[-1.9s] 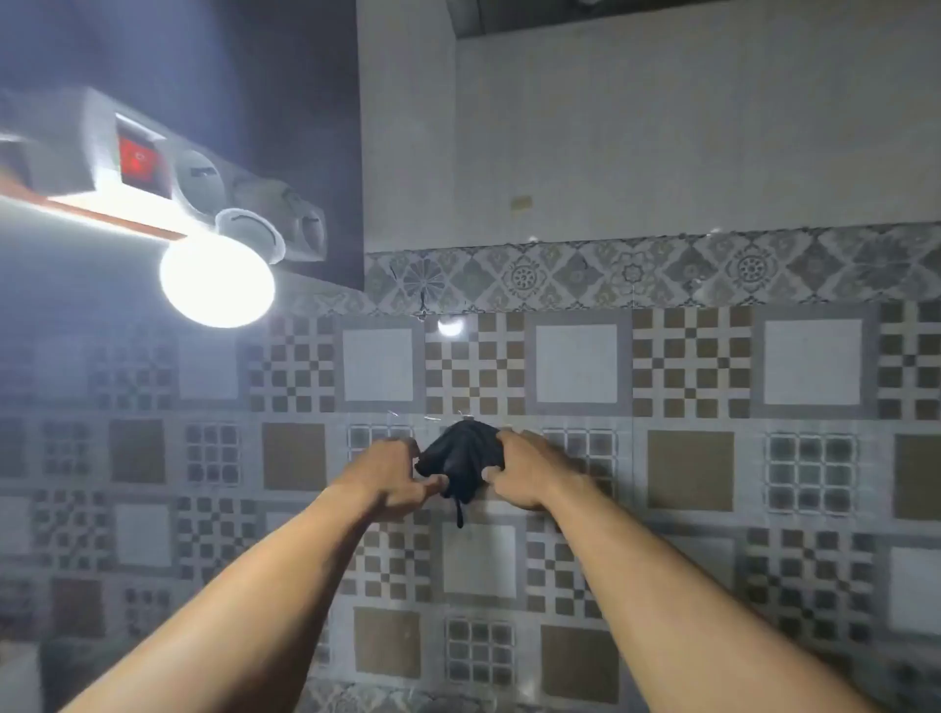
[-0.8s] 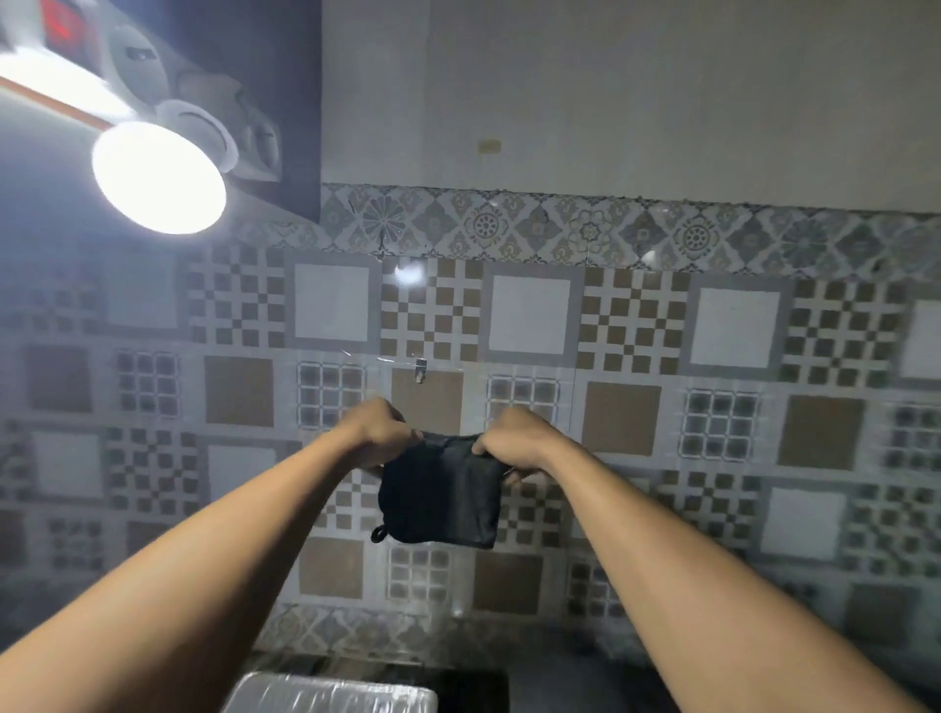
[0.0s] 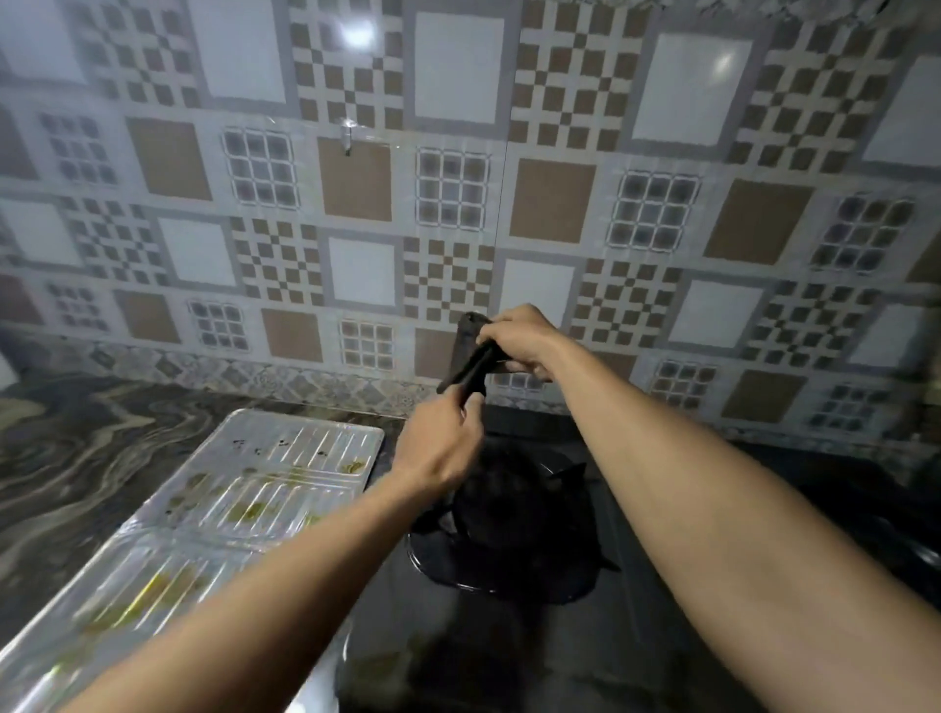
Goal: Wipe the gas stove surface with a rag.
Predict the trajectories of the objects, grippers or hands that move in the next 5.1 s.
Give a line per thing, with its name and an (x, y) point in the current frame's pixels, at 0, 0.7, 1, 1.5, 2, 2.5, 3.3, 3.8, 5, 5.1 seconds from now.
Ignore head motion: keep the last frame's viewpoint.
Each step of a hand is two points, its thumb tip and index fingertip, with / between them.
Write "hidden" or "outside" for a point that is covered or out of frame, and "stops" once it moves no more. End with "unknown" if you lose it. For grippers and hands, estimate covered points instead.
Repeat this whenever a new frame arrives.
black rag with hanging loop: (473, 368) (481, 434) (466, 415) (527, 422) (607, 447) (684, 440) (711, 478) (621, 505) (640, 628) (657, 623)
left hand: (477, 394)/(471, 402) (538, 487)/(514, 444) (534, 489)/(514, 448) (547, 487)/(505, 439) (584, 474)/(551, 432) (594, 503)/(571, 447) (595, 509)/(569, 449) (583, 519)/(569, 473) (590, 525)/(572, 474) (592, 528)/(580, 476)
right hand: (485, 344)/(484, 341) (477, 422)/(456, 415) (458, 413)/(438, 398) (521, 423)/(505, 413) (590, 445)/(579, 425) (674, 433)/(687, 421) (695, 479)/(707, 462) (611, 503)/(605, 476) (619, 633)/(614, 584) (641, 627)/(636, 579)

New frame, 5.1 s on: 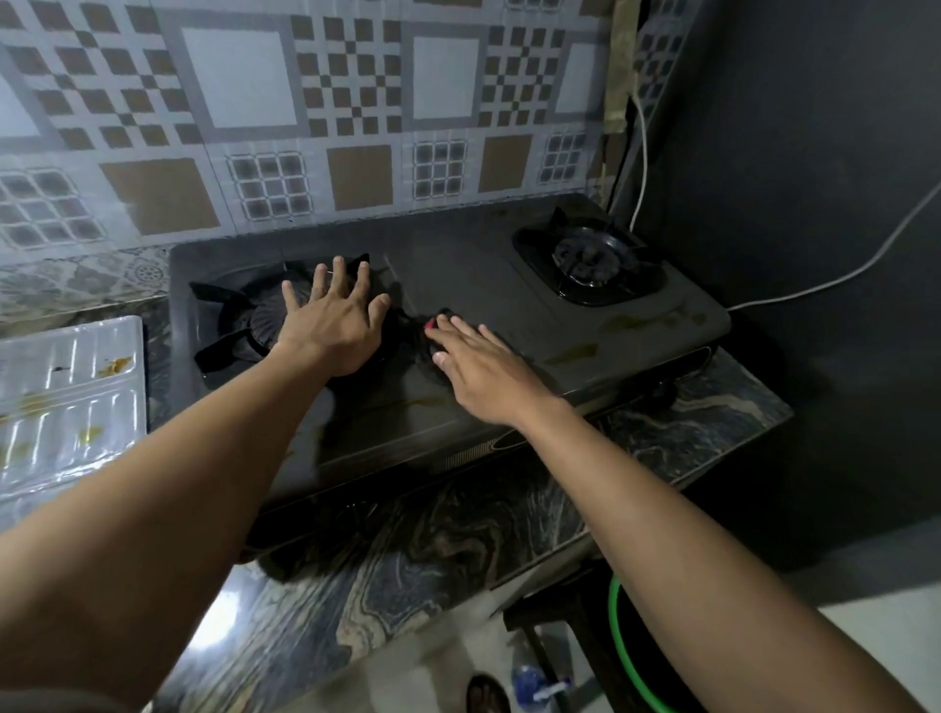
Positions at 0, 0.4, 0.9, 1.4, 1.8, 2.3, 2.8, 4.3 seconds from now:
black rag with hanging loop: (453, 344) (519, 327) (584, 325) (674, 314) (695, 297) (695, 285) (653, 245) (479, 207)
left hand: (384, 297)/(362, 261) (417, 299)/(391, 261) (504, 306)/(489, 280) (523, 318)/(500, 289) (524, 318)/(502, 286) (521, 317)/(498, 286) (513, 319)/(480, 302) (507, 305)/(472, 262)
right hand: (441, 350)/(432, 323) (509, 331)/(501, 307) (568, 330)/(564, 303) (657, 314)/(657, 296) (683, 292)/(688, 279) (687, 278)/(684, 266) (648, 240)/(634, 231) (489, 207)/(477, 212)

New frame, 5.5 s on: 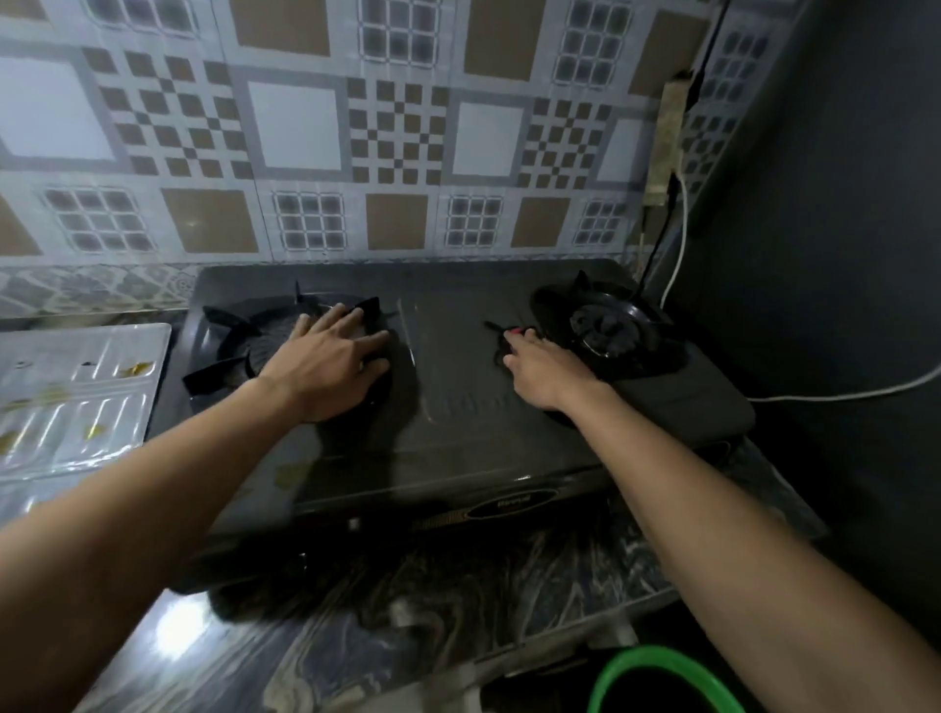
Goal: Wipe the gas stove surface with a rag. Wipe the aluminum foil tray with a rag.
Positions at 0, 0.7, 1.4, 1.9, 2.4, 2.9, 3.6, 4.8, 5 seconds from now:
black rag with hanging loop: (522, 351) (417, 428) (161, 502) (119, 615) (229, 457) (109, 499) outside outside outside
left hand: (385, 360)/(386, 329) (308, 372)/(323, 334) (287, 380)/(286, 325) (261, 355)/(262, 311) (97, 397)/(185, 452) outside/(21, 485) outside outside outside
right hand: (514, 359)/(513, 335) (395, 438)/(411, 407) (126, 508)/(176, 457) (142, 623)/(97, 593) (192, 438)/(185, 369) (176, 458)/(147, 381) outside outside outside

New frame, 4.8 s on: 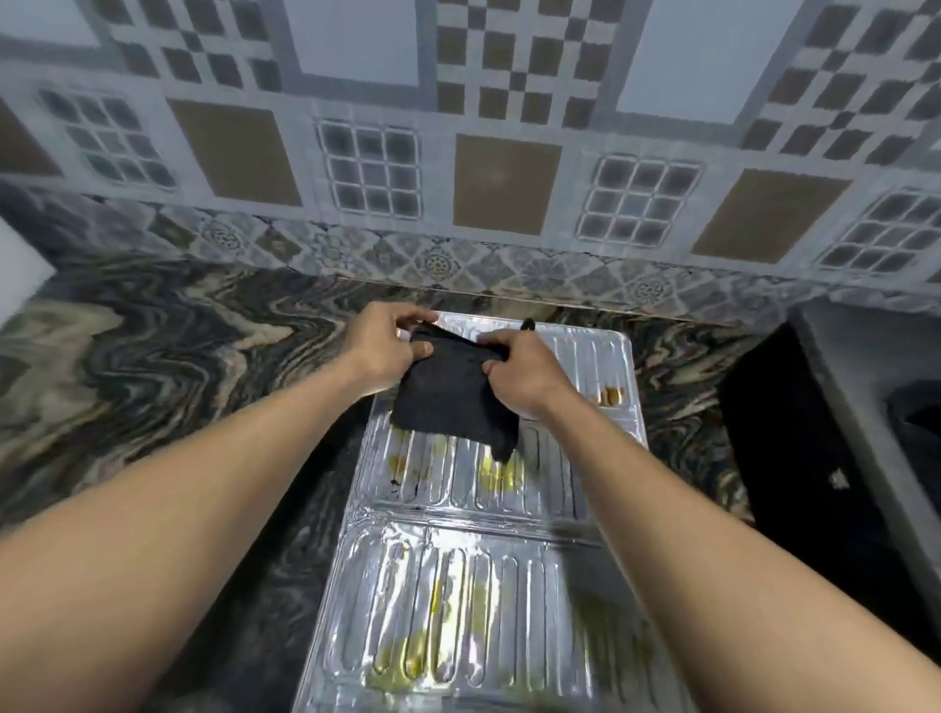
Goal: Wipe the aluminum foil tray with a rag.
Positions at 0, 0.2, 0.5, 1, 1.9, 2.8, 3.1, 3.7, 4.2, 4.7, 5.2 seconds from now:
black rag with hanging loop: (454, 390) (445, 376) (457, 382) (481, 367) (598, 430) (489, 426) (431, 463) (570, 446) (586, 439) (584, 520) (584, 515)
left hand: (425, 349)/(435, 323) (410, 372)/(410, 308) (388, 436)/(397, 325) (388, 439)/(410, 322) (394, 442)/(414, 329) (354, 491)/(393, 357) (353, 492)/(391, 358) (359, 498)/(393, 357) (380, 563)/(392, 398) (372, 569)/(389, 401) (371, 570)/(391, 403)
right hand: (492, 364)/(479, 341) (453, 362)/(458, 320) (406, 380)/(419, 338) (434, 360)/(437, 323) (562, 419)/(582, 384) (439, 414)/(445, 374) (382, 474)/(375, 432) (531, 437)/(537, 396) (573, 442)/(560, 407) (572, 517)/(564, 500) (586, 498)/(568, 491)

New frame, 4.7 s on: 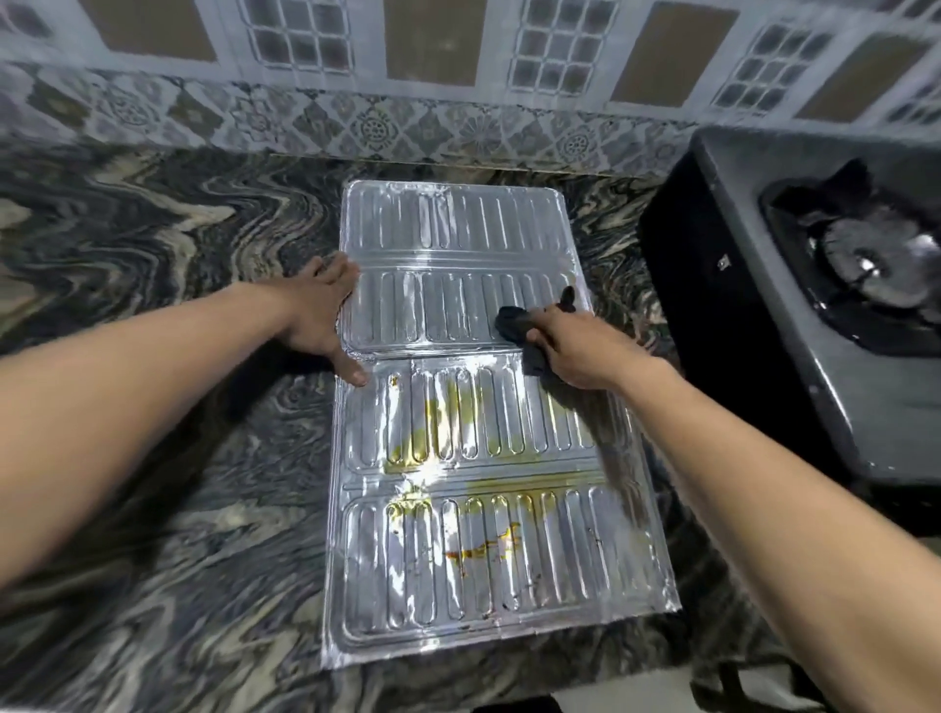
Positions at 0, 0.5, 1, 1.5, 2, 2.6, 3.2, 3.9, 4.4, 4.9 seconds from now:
black rag with hanging loop: (541, 334) (542, 321) (535, 367) (423, 389) (400, 475) (569, 430) (599, 489) (446, 516) (497, 563) (600, 537)
left hand: (373, 386)/(355, 262) (372, 387)/(356, 264) (365, 388)/(356, 265) (348, 370)/(355, 263) (347, 367)/(353, 262) (378, 421)/(384, 325) (352, 527)/(369, 367) (343, 486)/(375, 360) (341, 484)/(377, 356) (343, 481)/(381, 354)
right hand: (532, 330)/(523, 324) (543, 306)/(528, 306) (517, 357)/(529, 316) (374, 380)/(406, 341) (370, 483)/(365, 428) (544, 414)/(548, 371) (574, 491)/(583, 430) (407, 510)/(412, 462) (465, 568)/(470, 502) (575, 527)/(593, 481)

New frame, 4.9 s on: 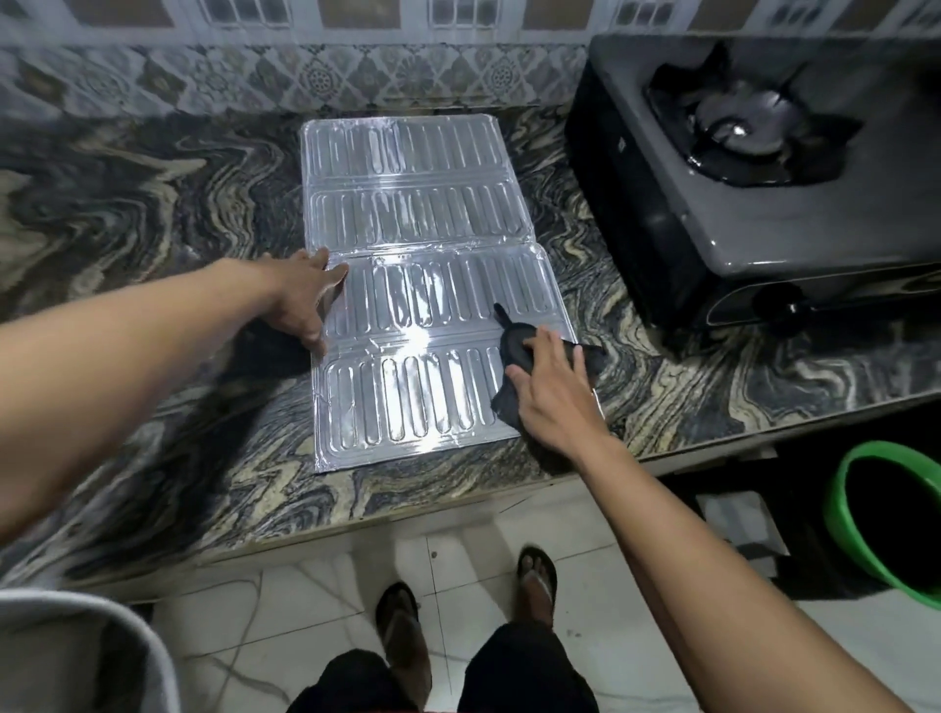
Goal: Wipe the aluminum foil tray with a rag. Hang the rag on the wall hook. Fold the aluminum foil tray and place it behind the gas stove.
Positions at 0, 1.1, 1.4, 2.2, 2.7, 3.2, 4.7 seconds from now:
black rag with hanging loop: (541, 375) (622, 264) (689, 55) outside outside outside hidden
ribbed aluminum foil tray: (426, 253) (426, 253) (426, 253) (426, 253) hidden hidden (443, 267)
left hand: (325, 355)/(346, 257) (582, 238)/(576, 228) outside outside outside outside (380, 330)/(316, 362)
right hand: (517, 365)/(533, 336) (653, 261)/(656, 222) outside outside outside outside (380, 223)/(327, 212)

